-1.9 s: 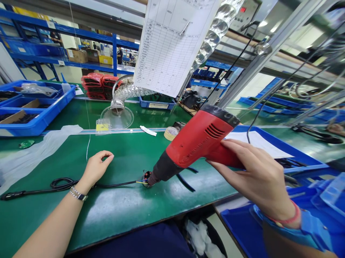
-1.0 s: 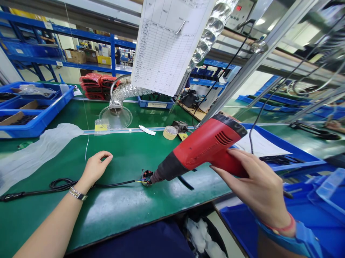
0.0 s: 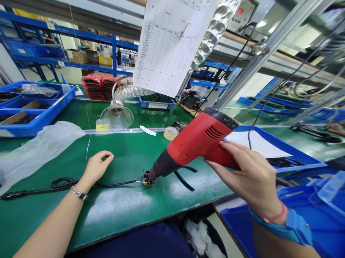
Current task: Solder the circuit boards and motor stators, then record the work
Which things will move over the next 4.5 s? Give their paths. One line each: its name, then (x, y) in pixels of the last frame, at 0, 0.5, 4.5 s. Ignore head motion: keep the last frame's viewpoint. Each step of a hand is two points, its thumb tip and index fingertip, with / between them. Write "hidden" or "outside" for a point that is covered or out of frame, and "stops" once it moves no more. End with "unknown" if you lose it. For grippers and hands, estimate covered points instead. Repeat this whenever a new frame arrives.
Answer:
red heat gun: (197, 140) (185, 129) hidden
motor stator with black cable: (148, 178) (148, 178) (40, 191)
right hand: (209, 158)/(216, 143) (198, 147)/(204, 134) (87, 178)/(77, 167)

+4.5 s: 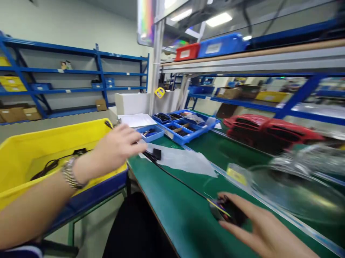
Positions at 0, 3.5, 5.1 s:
white paper record form: hidden (185, 205) outside
left hand: (138, 148)/(143, 151) (160, 192)/(157, 195) (152, 134)/(150, 132)
right hand: (221, 222)/(213, 199) (273, 147)/(283, 139) unknown

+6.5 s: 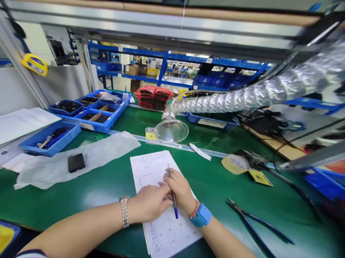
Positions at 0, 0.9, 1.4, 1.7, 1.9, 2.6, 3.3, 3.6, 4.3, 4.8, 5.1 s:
ballpoint pen with blue cap: (174, 195) (199, 190) (196, 203) (196, 201) (196, 198) (196, 196) (196, 196) (206, 189) (203, 191) stops
left hand: (171, 206)/(170, 197) outside/(188, 227) outside/(187, 226) outside/(188, 226) outside/(188, 227) outside/(188, 226) outside/(188, 225) outside/(188, 225) outside/(190, 221) stops
right hand: (164, 183)/(162, 182) (191, 177)/(178, 182) (171, 195)/(173, 198) (172, 194)/(177, 199) (171, 194)/(177, 198) (172, 191)/(181, 202) (173, 192)/(181, 202) (180, 183)/(184, 188) (181, 187)/(190, 196) stops

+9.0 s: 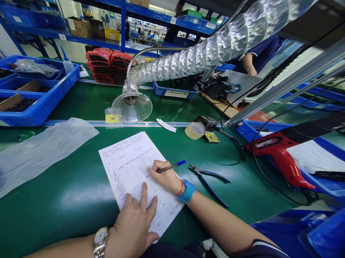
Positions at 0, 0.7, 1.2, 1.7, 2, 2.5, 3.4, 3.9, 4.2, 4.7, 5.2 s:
right hand: (149, 168)/(157, 175) (150, 169)/(158, 175) (151, 167)/(159, 174) (151, 167)/(159, 174) (151, 168)/(160, 174) (153, 165)/(156, 166) (154, 164)/(163, 169) stops

